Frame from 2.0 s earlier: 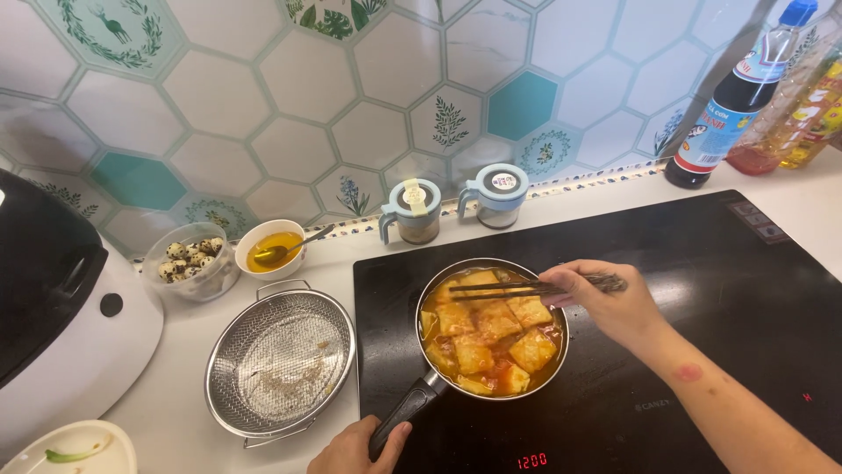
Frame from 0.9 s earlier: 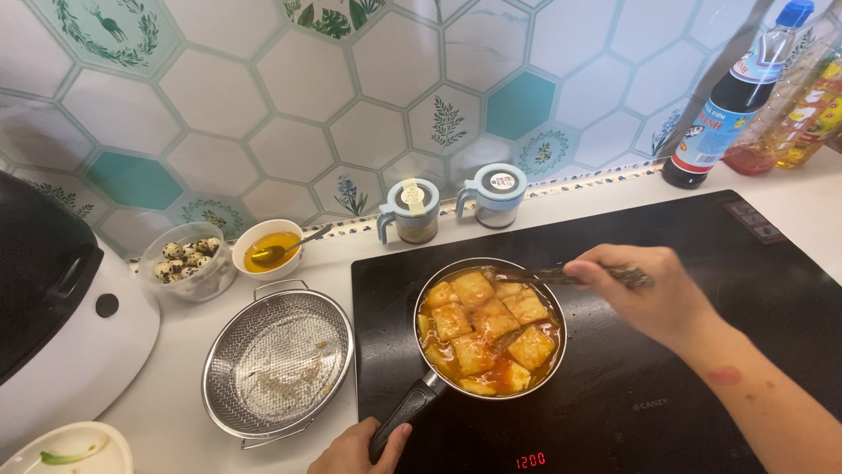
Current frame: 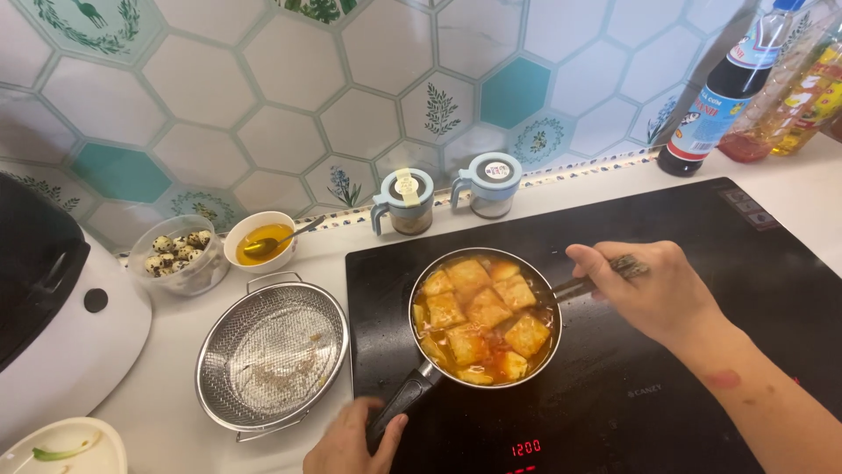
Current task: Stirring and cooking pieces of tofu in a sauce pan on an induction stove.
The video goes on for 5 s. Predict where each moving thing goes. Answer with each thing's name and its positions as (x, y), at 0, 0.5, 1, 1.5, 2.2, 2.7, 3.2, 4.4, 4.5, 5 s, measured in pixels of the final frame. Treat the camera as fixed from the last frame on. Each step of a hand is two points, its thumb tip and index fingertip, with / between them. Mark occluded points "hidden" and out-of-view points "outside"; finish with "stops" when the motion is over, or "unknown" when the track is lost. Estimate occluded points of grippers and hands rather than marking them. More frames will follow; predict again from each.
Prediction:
pair of dark chopsticks: (581, 284) (593, 287) (588, 292) (584, 318) (565, 321) (558, 330) (535, 336) (545, 328) (551, 329) (599, 304)
left hand: (401, 423)/(378, 423) outside (442, 428)/(416, 419) (401, 431)/(375, 425) (401, 433)/(375, 425) (401, 433)/(373, 430) (401, 433)/(374, 423) (400, 431)/(375, 431) stops
right hand: (574, 254)/(582, 273) (592, 251)/(597, 275) (580, 258)/(586, 281) (578, 278)/(580, 300) (553, 293)/(563, 312) (552, 309)/(547, 313) (542, 316)/(533, 320) (547, 320)/(546, 321) (555, 321)/(550, 323) (592, 277)/(599, 293)

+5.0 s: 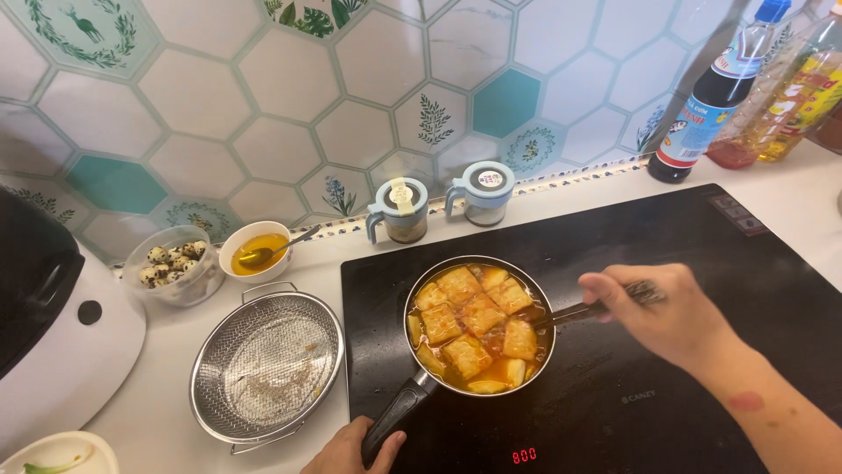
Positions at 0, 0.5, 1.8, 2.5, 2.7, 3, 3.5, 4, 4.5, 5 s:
pair of dark chopsticks: (592, 308) (618, 306) (593, 310) (608, 309) (601, 312) (615, 312) (603, 309) (613, 311) (616, 316) (605, 307)
right hand: (584, 281)/(592, 297) (613, 258)/(614, 286) (581, 284)/(589, 301) (597, 282)/(604, 301) (592, 283)/(598, 299) (622, 271)/(611, 285) (594, 278)/(597, 298) (614, 272)/(606, 295) (622, 270)/(615, 299) (603, 277)/(604, 300)

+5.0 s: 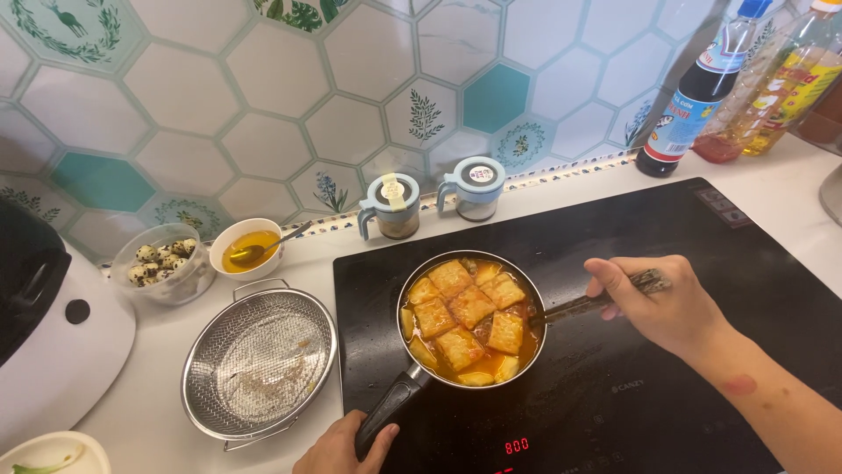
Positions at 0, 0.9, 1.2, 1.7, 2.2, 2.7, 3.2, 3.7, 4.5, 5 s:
pair of dark chopsticks: (595, 299) (587, 318) (602, 286) (545, 299) (550, 298) (572, 290) (591, 285) (530, 318) (483, 282) (508, 277)
right hand: (592, 269)/(594, 292) (594, 274)/(587, 305) (620, 231)/(608, 268) (551, 262)/(550, 287) (565, 262)/(553, 282) (571, 264)/(566, 276) (598, 244)/(591, 263) (540, 282)/(529, 296) (494, 272)/(487, 272) (522, 271)/(511, 266)

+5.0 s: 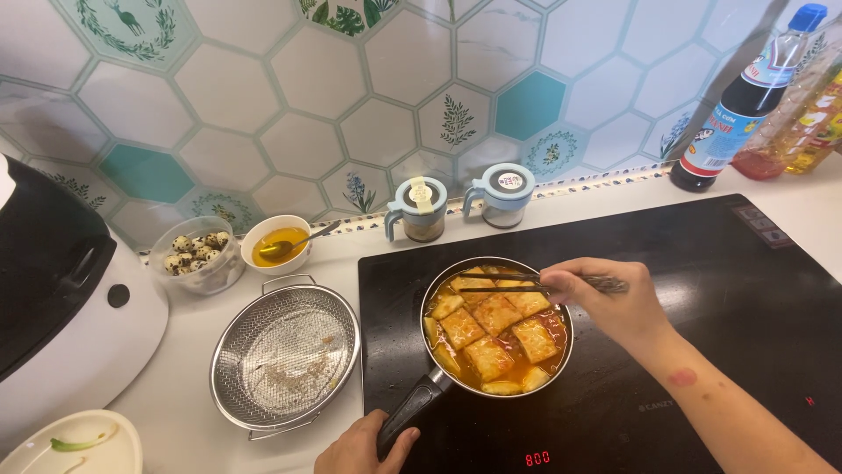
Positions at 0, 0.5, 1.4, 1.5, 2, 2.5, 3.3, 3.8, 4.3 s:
pair of dark chopsticks: (542, 283) (543, 297) (558, 264) (562, 262) (552, 253) (542, 292) (565, 248) (569, 251) (575, 251)
right hand: (557, 278)/(545, 272) (541, 298)/(536, 293) (603, 224)/(571, 254) (605, 218)/(573, 251) (602, 199)/(568, 241) (541, 307)/(531, 296) (621, 188)/(583, 236) (620, 185)/(580, 239) (603, 201)/(577, 242)

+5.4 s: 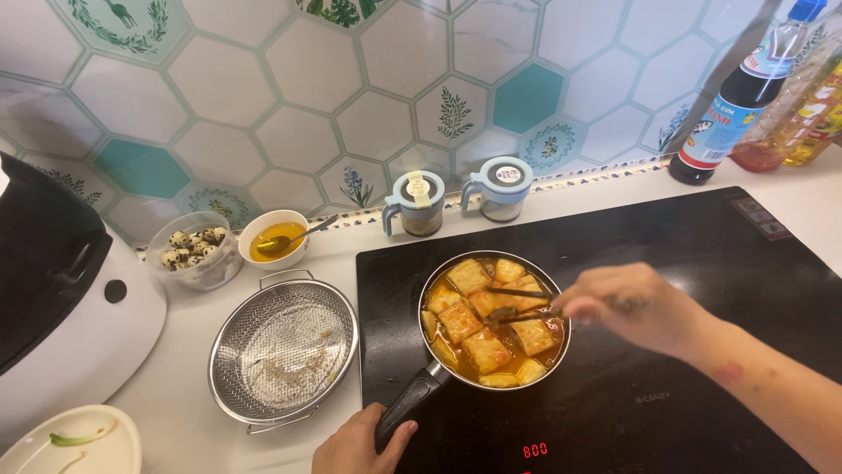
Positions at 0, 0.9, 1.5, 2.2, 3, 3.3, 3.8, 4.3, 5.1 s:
pair of dark chopsticks: (563, 304) (582, 245) (586, 243) (589, 263) (585, 290) (592, 270) (619, 283) (605, 324) (585, 304)
right hand: (568, 313)/(560, 310) (619, 177)/(594, 227) (634, 175)/(601, 226) (636, 198)/(608, 247) (591, 252)/(579, 281) (602, 239)/(588, 258) (610, 293)/(606, 274) (610, 367)/(591, 350) (579, 345)/(570, 316)

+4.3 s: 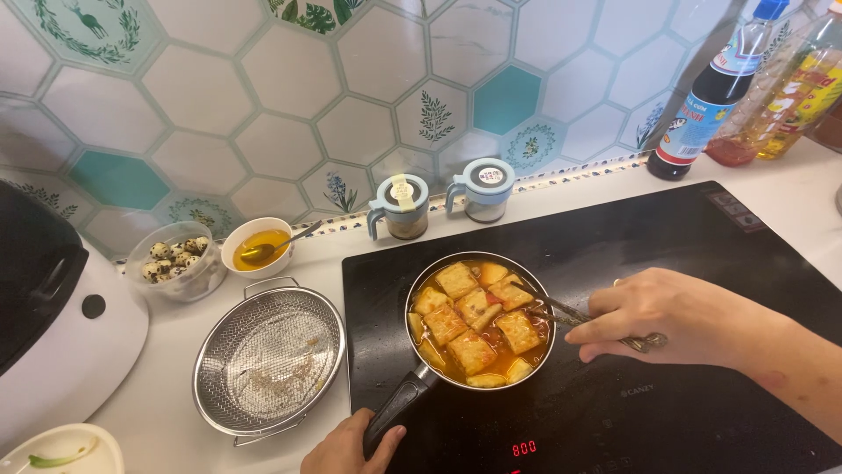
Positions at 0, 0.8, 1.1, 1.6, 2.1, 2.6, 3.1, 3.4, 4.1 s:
pair of dark chopsticks: (585, 321) (566, 302) (583, 256) (592, 233) (594, 231) (591, 224) (584, 274) (584, 295) (595, 253)
right hand: (591, 363)/(573, 347) (561, 343)/(552, 315) (596, 219)/(580, 252) (626, 160)/(600, 217) (620, 168)/(603, 212) (608, 168)/(595, 207) (582, 287)/(568, 275) (576, 321)/(555, 301) (622, 205)/(604, 240)

